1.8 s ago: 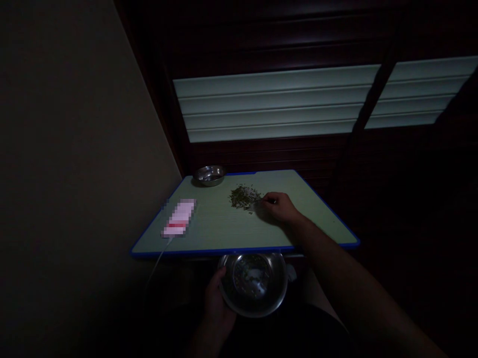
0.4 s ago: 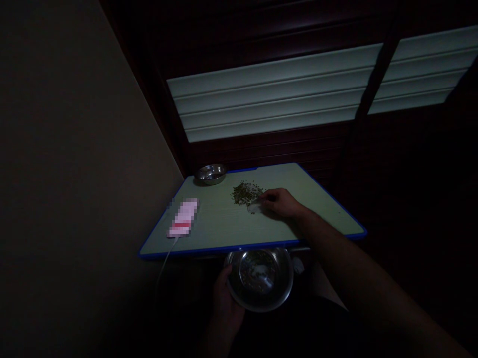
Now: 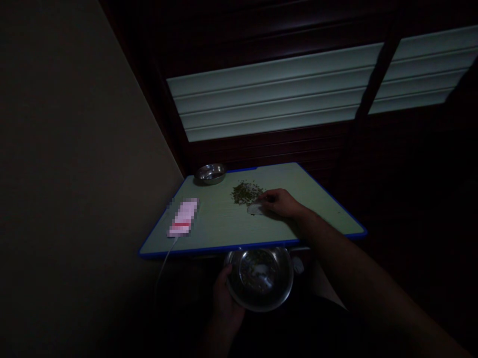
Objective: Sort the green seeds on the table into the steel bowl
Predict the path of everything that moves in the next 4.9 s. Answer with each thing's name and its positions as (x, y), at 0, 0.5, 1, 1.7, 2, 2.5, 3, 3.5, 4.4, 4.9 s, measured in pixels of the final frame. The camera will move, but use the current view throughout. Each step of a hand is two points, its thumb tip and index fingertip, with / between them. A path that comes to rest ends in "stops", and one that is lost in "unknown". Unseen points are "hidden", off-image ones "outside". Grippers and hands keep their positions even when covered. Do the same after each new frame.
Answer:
clear semicircular plastic scraper: (255, 208) (256, 213) (256, 214) (259, 223) (261, 227) (262, 233) (263, 237) (255, 204) (258, 202) (260, 202)
right hand: (264, 206)/(258, 201) (260, 211)/(257, 206) (260, 211)/(256, 207) (257, 220)/(255, 216) (258, 224)/(255, 219) (259, 229)/(257, 225) (261, 233)/(257, 228) (261, 198)/(262, 201) (262, 206)/(263, 209) (264, 205)/(264, 208)

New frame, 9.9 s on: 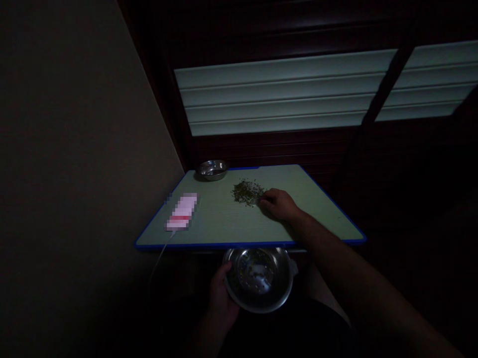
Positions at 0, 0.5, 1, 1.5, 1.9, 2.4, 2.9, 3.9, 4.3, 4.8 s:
clear semicircular plastic scraper: (258, 201) (259, 201) (258, 203) (255, 206) (256, 206) (257, 215) (261, 228) (260, 234) (257, 204) (257, 204)
right hand: (262, 202)/(261, 203) (263, 203)/(261, 203) (264, 204)/(262, 204) (262, 205)/(261, 206) (266, 207)/(258, 202) (261, 214)/(256, 208) (258, 226)/(256, 220) (259, 232)/(254, 226) (260, 205)/(264, 205) (264, 207)/(263, 207)

